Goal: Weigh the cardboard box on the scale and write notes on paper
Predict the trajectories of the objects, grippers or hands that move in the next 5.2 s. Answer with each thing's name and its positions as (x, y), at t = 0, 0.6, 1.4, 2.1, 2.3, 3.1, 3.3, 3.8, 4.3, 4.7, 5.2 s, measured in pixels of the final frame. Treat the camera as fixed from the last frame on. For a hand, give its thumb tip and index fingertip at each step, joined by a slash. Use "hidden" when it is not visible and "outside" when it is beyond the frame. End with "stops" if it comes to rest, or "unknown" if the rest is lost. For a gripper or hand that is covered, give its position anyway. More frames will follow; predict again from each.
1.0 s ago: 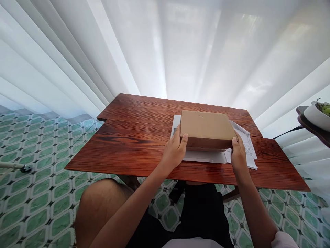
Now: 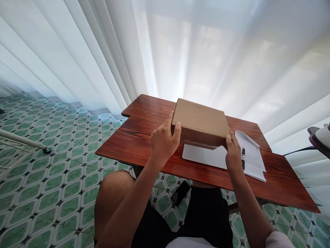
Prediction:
brown cardboard box: (201, 123) (176, 120) (170, 124) (167, 126) (166, 126) (163, 127) (163, 128) (157, 127) stops
left hand: (178, 123)/(173, 113) (148, 120)/(144, 108) (143, 123)/(142, 112) (141, 122)/(138, 117) (139, 124)/(137, 122) (136, 127)/(136, 127) (137, 125)/(135, 115) (190, 144)/(193, 137) (213, 174)/(207, 177) (212, 179)/(206, 181) (213, 178)/(206, 180)
right hand: (228, 136)/(227, 126) (198, 132)/(197, 123) (188, 134)/(189, 129) (184, 134)/(186, 129) (182, 134)/(185, 128) (179, 135)/(182, 127) (179, 135)/(183, 128) (204, 147)/(198, 149) (222, 165)/(219, 176) (221, 171)/(223, 185) (241, 171)/(238, 172)

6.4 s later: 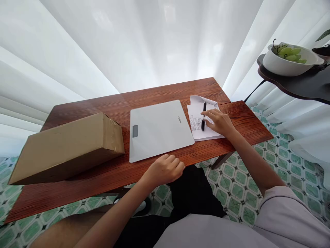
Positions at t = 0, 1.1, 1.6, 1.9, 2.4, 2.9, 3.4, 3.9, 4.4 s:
black pen: (204, 116) (238, 118) (228, 123) (226, 123) stops
left hand: (182, 164)/(175, 171) (218, 153)/(219, 144) (218, 152)/(216, 148) stops
right hand: (208, 120)/(201, 114) (223, 109)/(219, 116) (207, 121)/(211, 129) stops

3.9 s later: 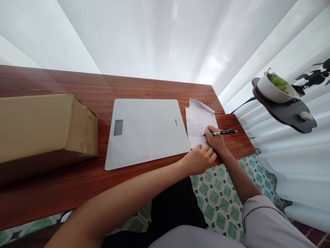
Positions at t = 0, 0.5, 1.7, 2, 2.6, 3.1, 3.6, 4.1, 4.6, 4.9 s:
brown cardboard box: (42, 136) (42, 136) (42, 136) (42, 136) (42, 136) (42, 136) (42, 136) (42, 136) (42, 136) outside
black pen: (222, 132) (222, 132) (206, 124) stops
left hand: (211, 161)/(209, 158) (210, 161)/(209, 157) (210, 160)/(208, 159) (211, 160)/(209, 158) (214, 161)/(211, 160) (202, 171)/(203, 169) (148, 166)/(145, 164) outside unknown
right hand: (204, 129)/(206, 136) (205, 129)/(207, 136) (213, 126)/(213, 122) (217, 122)/(216, 128) (207, 129)/(213, 138) (206, 131)/(210, 138) (206, 133)/(212, 140) (190, 132)/(198, 143) (78, 128)/(74, 119) (42, 142)/(81, 109)

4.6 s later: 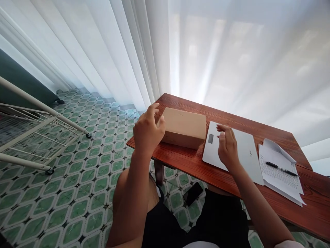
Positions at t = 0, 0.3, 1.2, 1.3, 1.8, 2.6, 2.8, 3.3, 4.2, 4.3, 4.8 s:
brown cardboard box: (183, 127) (183, 127) (184, 127) (184, 127) (182, 127) (187, 122) (193, 121) (210, 121) (245, 130) (248, 132) (253, 141)
left hand: (161, 117)/(159, 105) (164, 121)/(157, 111) (168, 124)/(159, 117) (169, 125)/(159, 117) (168, 124)/(159, 118) (172, 121)/(161, 112) (178, 121)/(166, 110) (193, 122)/(182, 110) (221, 131)/(218, 120) (223, 132)/(221, 121) (226, 134)/(228, 130)
right hand: (223, 133)/(215, 127) (202, 132)/(208, 122) (199, 133)/(206, 124) (199, 133)/(206, 124) (194, 134)/(204, 124) (197, 137)/(209, 120) (203, 137)/(216, 121) (222, 139)/(235, 123) (259, 153)/(276, 137) (263, 154)/(279, 139) (269, 160)/(282, 146)

